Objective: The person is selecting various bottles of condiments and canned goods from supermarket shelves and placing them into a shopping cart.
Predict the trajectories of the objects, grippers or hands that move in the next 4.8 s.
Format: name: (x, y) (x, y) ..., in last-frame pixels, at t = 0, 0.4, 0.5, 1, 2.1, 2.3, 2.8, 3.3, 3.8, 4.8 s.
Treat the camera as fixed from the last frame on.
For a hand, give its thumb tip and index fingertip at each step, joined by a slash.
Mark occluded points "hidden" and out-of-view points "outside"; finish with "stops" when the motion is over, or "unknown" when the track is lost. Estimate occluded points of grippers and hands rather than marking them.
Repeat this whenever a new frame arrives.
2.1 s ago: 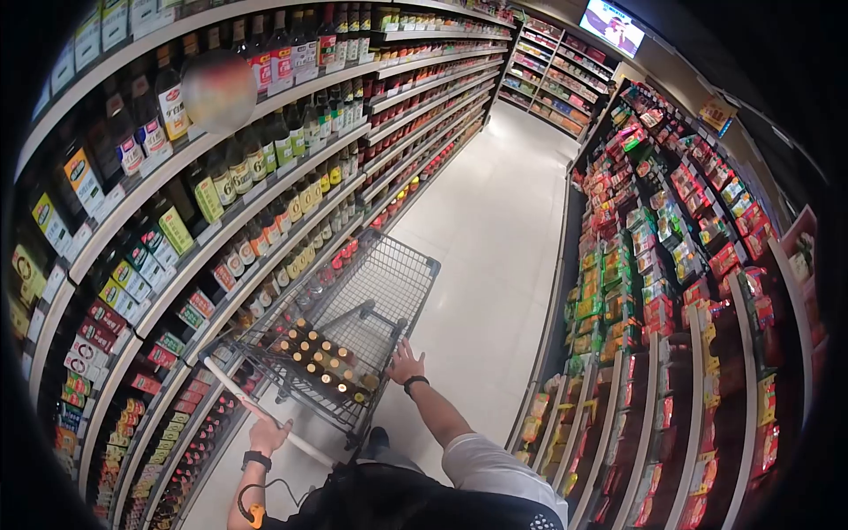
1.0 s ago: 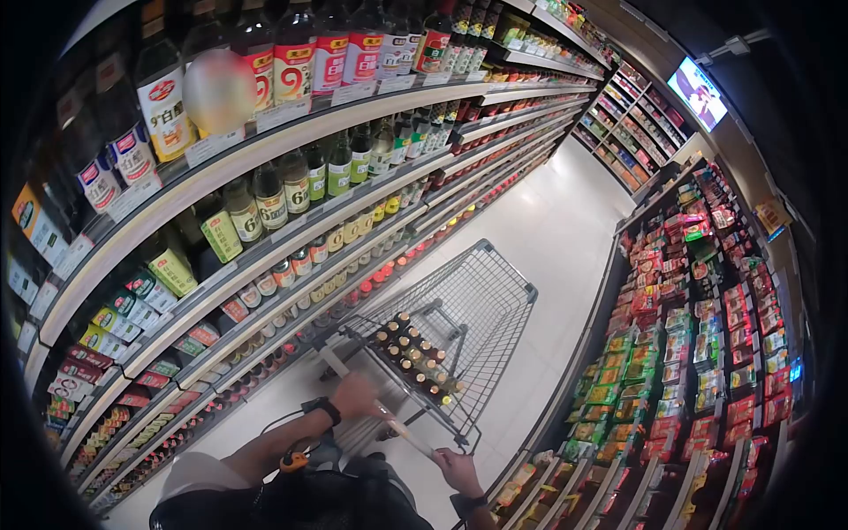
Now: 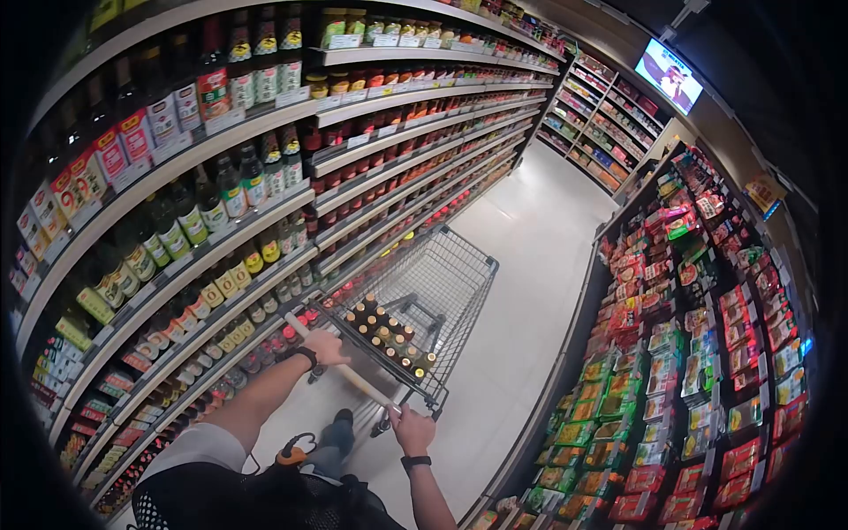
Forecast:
metal wire shopping cart: (405, 318) (419, 267) (424, 263) (459, 238) (483, 203) (487, 200) (489, 191) stops
left hand: (347, 363)/(328, 354) (377, 307)/(361, 303) (385, 300)/(369, 297) (421, 266)/(409, 267) (448, 228)/(437, 227) (454, 224)/(442, 223) (458, 210)/(450, 211) (454, 206)/(446, 208) stops
right hand: (390, 407)/(404, 417) (417, 349)/(429, 360) (425, 339)/(436, 352) (458, 293)/(466, 312) (484, 248)/(491, 269) (488, 241)/(497, 262) (494, 232)/(499, 250) (490, 230)/(493, 246) stops

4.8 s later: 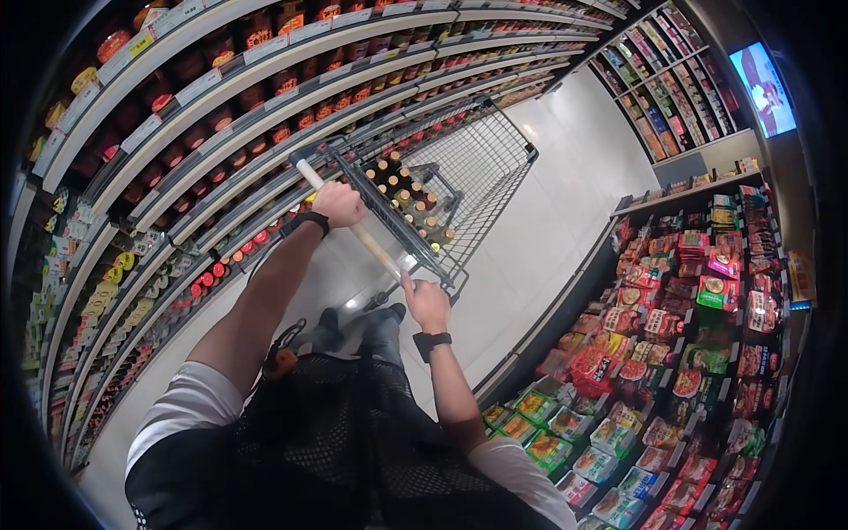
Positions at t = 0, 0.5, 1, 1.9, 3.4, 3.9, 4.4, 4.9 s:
metal wire shopping cart: (429, 189) (426, 196) (420, 196) (497, 185) (568, 141) (587, 129) (593, 117) (595, 104)
left hand: (358, 207)/(347, 208) (359, 214)/(348, 214) (356, 229)/(347, 228) (421, 221)/(413, 216) (531, 150)/(525, 152) (544, 130)/(541, 125) (561, 112)/(558, 111) (564, 97)/(560, 98)
right hand: (405, 274)/(413, 290) (407, 280)/(416, 296) (396, 308)/(413, 307) (471, 291)/(476, 290) (555, 210)/(558, 212) (574, 180)/(575, 181) (585, 159)/(585, 160) (590, 139)/(588, 136)

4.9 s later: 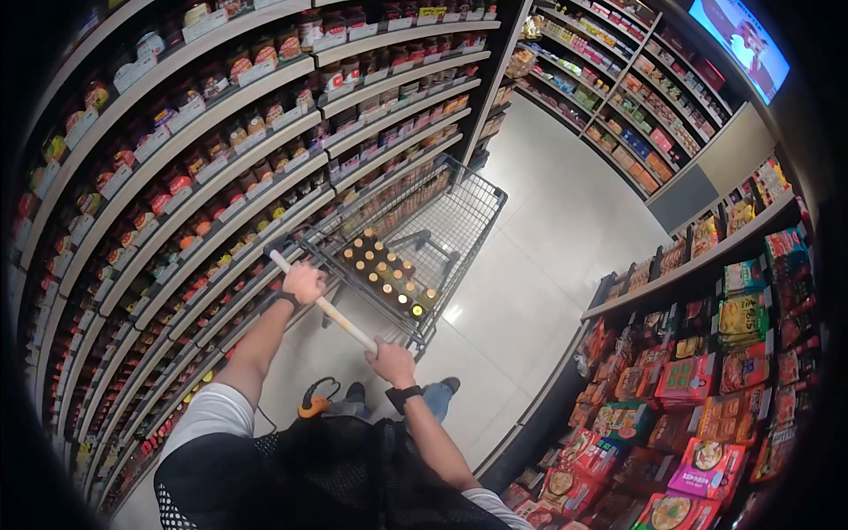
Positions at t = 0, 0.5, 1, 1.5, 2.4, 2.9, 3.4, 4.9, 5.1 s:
metal wire shopping cart: (404, 252) (432, 232) (445, 210) (442, 197) (455, 180) (446, 204) (458, 184) (467, 160) (467, 160)
pink and blue rectangular luncheon meat can: hidden hidden hidden hidden hidden hidden hidden (488, 125) (495, 143)
left hand: (318, 282)/(318, 284) (348, 271)/(333, 268) (356, 263)/(353, 258) (364, 262)/(356, 259) (447, 307)/(416, 304) (474, 287)/(454, 297) (481, 269)/(461, 281) (483, 157)/(466, 150) (500, 158)/(476, 148)
right hand: (367, 353)/(373, 339) (548, 307)/(542, 303) (542, 277)/(536, 279) (537, 218)/(533, 216) (514, 175)/(512, 176) (449, 120)/(441, 107) (436, 108)/(430, 98) (488, 124)/(483, 113) (488, 131)/(482, 126)

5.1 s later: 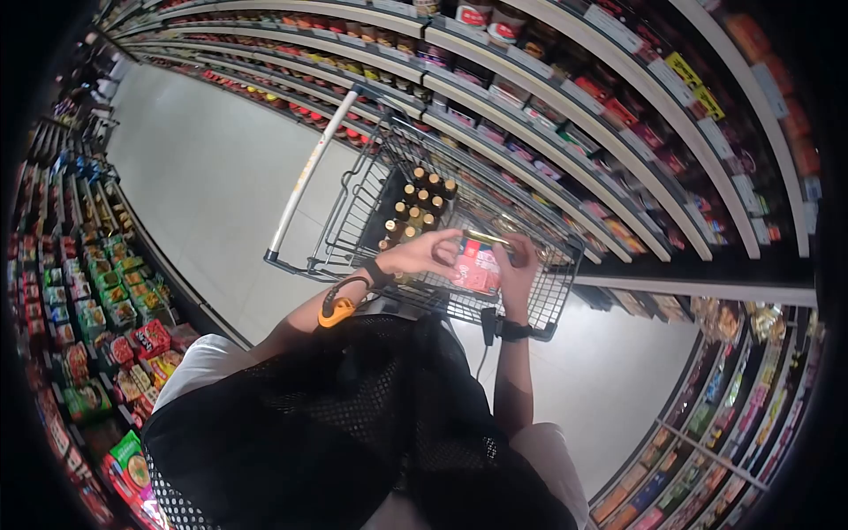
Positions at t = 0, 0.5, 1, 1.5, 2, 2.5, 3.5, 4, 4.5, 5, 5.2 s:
pink and blue rectangular luncheon meat can: (480, 262) (449, 240) (429, 241) (446, 246) (451, 260) (452, 252) (441, 249) (399, 208) (418, 248) (409, 240) (411, 245)
left hand: (453, 274)/(466, 236) (422, 258)/(434, 217) (416, 238)/(421, 211) (424, 259)/(436, 223) (437, 288)/(452, 233) (429, 279)/(436, 214) (433, 280)/(442, 218) (388, 236)/(370, 170) (409, 268)/(421, 225) (404, 287)/(406, 214) (410, 293)/(414, 225)
right hand: (494, 246)/(505, 235) (472, 238)/(475, 220) (448, 248)/(452, 228) (472, 237)/(474, 224) (479, 240)/(459, 229) (497, 236)/(457, 227) (480, 229)/(458, 219) (514, 225)/(496, 212) (415, 260)/(444, 215) (412, 270)/(431, 212) (419, 273)/(429, 221)

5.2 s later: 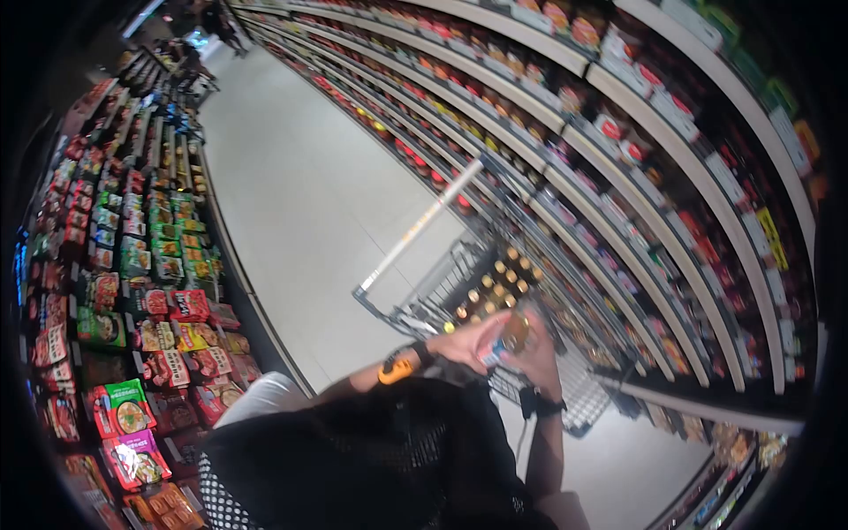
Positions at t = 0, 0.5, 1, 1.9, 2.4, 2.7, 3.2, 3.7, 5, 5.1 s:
metal wire shopping cart: (510, 305) (522, 322) (522, 330) (520, 321) (518, 325) (525, 327) (538, 360) (532, 353) (534, 376) (536, 375)
pink and blue rectangular luncheon meat can: (506, 338) (524, 365) (505, 360) (484, 351) (485, 359) stops
left hand: (489, 379)/(516, 322) (477, 376)/(468, 374) (474, 378)/(466, 378) (464, 364)/(458, 363) (464, 361)/(456, 358) (467, 365)/(457, 356) (476, 410)/(478, 385) (465, 420)/(483, 388) (466, 434)/(462, 422) (464, 433)/(461, 421)
right hand: (506, 366)/(528, 322) (517, 378)/(535, 354) (496, 374)/(512, 353) (482, 358)/(495, 341) (541, 412)/(550, 414) (534, 417)/(539, 416) (530, 436)/(538, 428) (522, 441)/(531, 429) (522, 459)/(530, 453) (522, 459)/(530, 453)

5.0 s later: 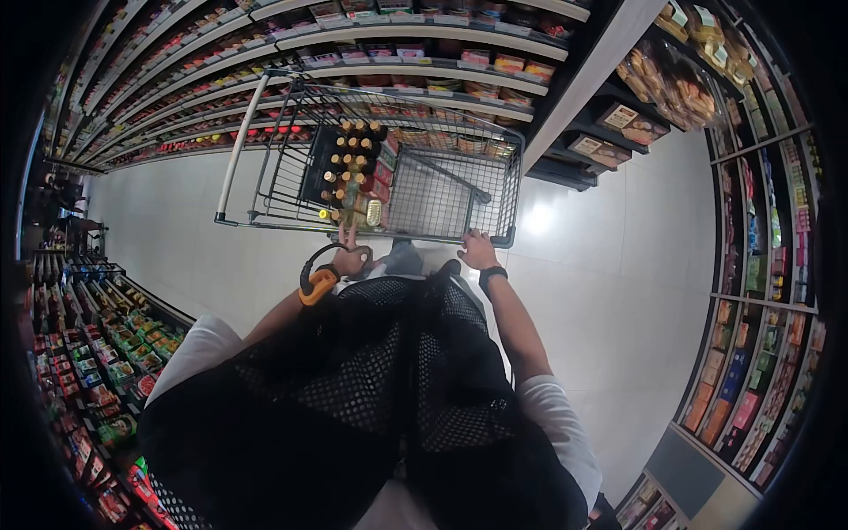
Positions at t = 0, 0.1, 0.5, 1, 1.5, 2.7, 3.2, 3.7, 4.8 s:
metal wire shopping cart: (391, 172) (392, 170) (385, 169) (383, 169) (380, 169) (378, 161) (380, 166) (383, 165) (281, 143)
multipack of round cans with yellow band: hidden hidden hidden hidden hidden hidden (483, 17) (463, 5) (316, 156)
left hand: (375, 267)/(366, 260) (372, 268)/(365, 260) (357, 267)/(354, 259) (333, 290)/(341, 285) (330, 261)/(332, 260) (343, 220)/(341, 218) (343, 227)/(344, 225) (348, 227)/(349, 226) (267, 175)/(306, 153)
right hand: (459, 255)/(463, 245) (459, 254)/(464, 245) (454, 257)/(459, 247) (452, 256)/(458, 246) (456, 256)/(460, 251) (506, 99)/(504, 99) (477, 13)/(504, 13) (463, 18)/(495, 15) (315, 112)/(342, 72)

